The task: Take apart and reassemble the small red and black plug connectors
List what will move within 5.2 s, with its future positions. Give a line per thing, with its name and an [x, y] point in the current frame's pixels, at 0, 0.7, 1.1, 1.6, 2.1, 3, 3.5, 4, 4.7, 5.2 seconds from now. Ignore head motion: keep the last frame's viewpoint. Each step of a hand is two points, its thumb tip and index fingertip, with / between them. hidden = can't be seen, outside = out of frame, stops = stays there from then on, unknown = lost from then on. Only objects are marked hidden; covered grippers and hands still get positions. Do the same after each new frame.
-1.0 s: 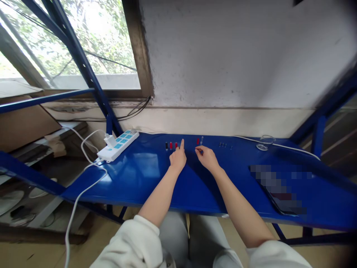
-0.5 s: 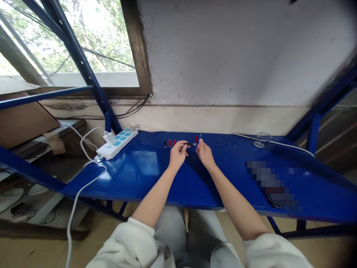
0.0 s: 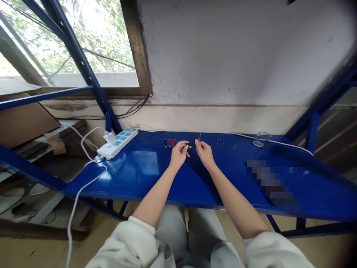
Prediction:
left hand: [188, 145]/[188, 143] [187, 145]/[188, 149] [182, 142]/[184, 150] [188, 144]/[189, 150] [188, 144]/[187, 149] [186, 145]/[188, 145] [182, 147]/[184, 145] [186, 151]/[188, 150] [186, 152]/[189, 150] [179, 149]/[176, 138]

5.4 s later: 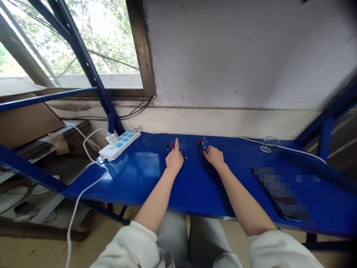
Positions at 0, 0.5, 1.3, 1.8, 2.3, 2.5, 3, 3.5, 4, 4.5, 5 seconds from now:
red plug connector: [180, 146] [182, 147] [191, 148] [191, 149] [185, 148] [187, 149] [190, 152] [193, 152] [198, 147] stops
translucent connector sleeve: hidden hidden hidden hidden [194, 151] [198, 150] [205, 149] stops
left hand: [180, 152]/[176, 139] [180, 148]/[183, 145] [187, 147]/[188, 148] [187, 146]/[188, 148] [187, 147]/[186, 148] [190, 149]/[189, 150] [194, 152]/[193, 153] [196, 154]/[195, 154] [200, 149]/[199, 149] [199, 151]/[198, 152] [195, 150]/[193, 147]
right hand: [205, 152]/[207, 153] [196, 152]/[198, 158] [196, 147]/[196, 152] [195, 152]/[193, 149] [199, 156]/[198, 155] [202, 155]/[201, 154] [205, 152]/[206, 154] [204, 151]/[205, 153] [205, 154]/[207, 153] stops

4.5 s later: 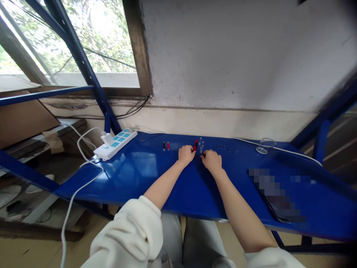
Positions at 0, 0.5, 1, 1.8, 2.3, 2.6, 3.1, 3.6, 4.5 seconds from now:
red plug connector: [168, 146] [168, 146] [175, 147] [186, 148] [187, 151] [185, 149] [183, 148] [177, 146] [193, 151]
translucent connector sleeve: hidden hidden hidden hidden hidden hidden [188, 150] [190, 153] [202, 153]
left hand: [195, 151]/[194, 152] [191, 150]/[189, 148] [172, 150]/[167, 138] [182, 148]/[182, 147] [184, 149]/[184, 148] [182, 147]/[182, 147] [184, 148]/[183, 149] [179, 145]/[178, 148] [194, 154]/[193, 154]
right hand: [202, 156]/[204, 155] [202, 156]/[204, 156] [190, 156]/[192, 161] [193, 149]/[191, 158] [192, 149]/[191, 156] [189, 152]/[189, 152] [190, 152]/[190, 151] [195, 160]/[195, 159] [202, 158]/[202, 157]

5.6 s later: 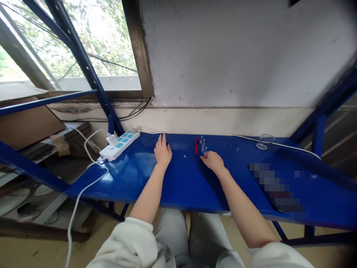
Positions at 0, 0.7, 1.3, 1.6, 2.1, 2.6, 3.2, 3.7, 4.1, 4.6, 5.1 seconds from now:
black plug connector: hidden [187, 147] [188, 148] [188, 148] [186, 149] [182, 148] [186, 146] [195, 153] [195, 152] [195, 154] [189, 146]
translucent connector sleeve: hidden hidden hidden hidden hidden [188, 151] [199, 151] [205, 155] [204, 155] hidden hidden
left hand: [168, 145]/[164, 134] [182, 144]/[183, 144] [186, 148]/[187, 147] [186, 147]/[186, 147] [184, 145]/[184, 154] [182, 143]/[182, 152] [190, 148]/[187, 148] [197, 156]/[197, 156] [197, 155]/[196, 150] [196, 155]/[196, 153] [189, 147]/[189, 145]
right hand: [202, 157]/[206, 161] [193, 150]/[193, 156] [194, 148]/[193, 155] [193, 150]/[193, 155] [191, 152]/[191, 155] [190, 153]/[189, 151] [201, 155]/[202, 156] [205, 157]/[207, 157] [205, 158]/[208, 158] [203, 156]/[205, 158] [196, 156]/[197, 157]

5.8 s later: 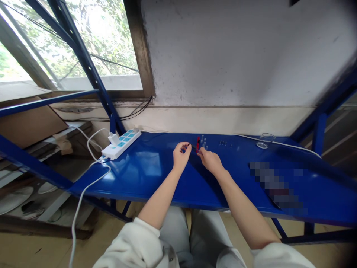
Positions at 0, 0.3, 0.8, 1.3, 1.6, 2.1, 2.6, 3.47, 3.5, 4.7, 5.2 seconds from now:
black plug connector: [190, 144] [191, 145] [193, 147] [193, 148] [192, 148] [166, 143] stops
left hand: [190, 146]/[190, 145] [192, 147]/[192, 146] [194, 148]/[193, 147] [195, 149]/[194, 149] [197, 151]/[195, 154] [168, 146]/[166, 148] [169, 149]/[165, 148] [195, 153]/[198, 148] [195, 152]/[197, 149] [193, 149]/[194, 148] [192, 149]/[193, 147]
right hand: [199, 154]/[200, 153] [200, 154]/[200, 152] [197, 153]/[198, 154] [197, 153]/[198, 154] [197, 153]/[197, 153] [201, 148]/[200, 146] [212, 142]/[211, 139] [208, 155]/[209, 153] [208, 155]/[209, 153] [201, 154]/[202, 155] [203, 154]/[202, 155]

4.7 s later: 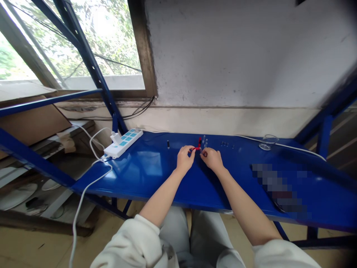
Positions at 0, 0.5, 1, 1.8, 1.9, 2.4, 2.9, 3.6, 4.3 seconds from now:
red plug connector: [197, 149] [198, 149] [198, 150] [186, 138] [180, 137] [172, 144] stops
left hand: [194, 150]/[195, 149] [194, 149]/[195, 147] [195, 151]/[196, 149] [185, 136]/[185, 136] [179, 135]/[179, 134] [173, 140]/[172, 141] [172, 141]/[172, 141] [172, 142]/[172, 142] [196, 151]/[201, 141]

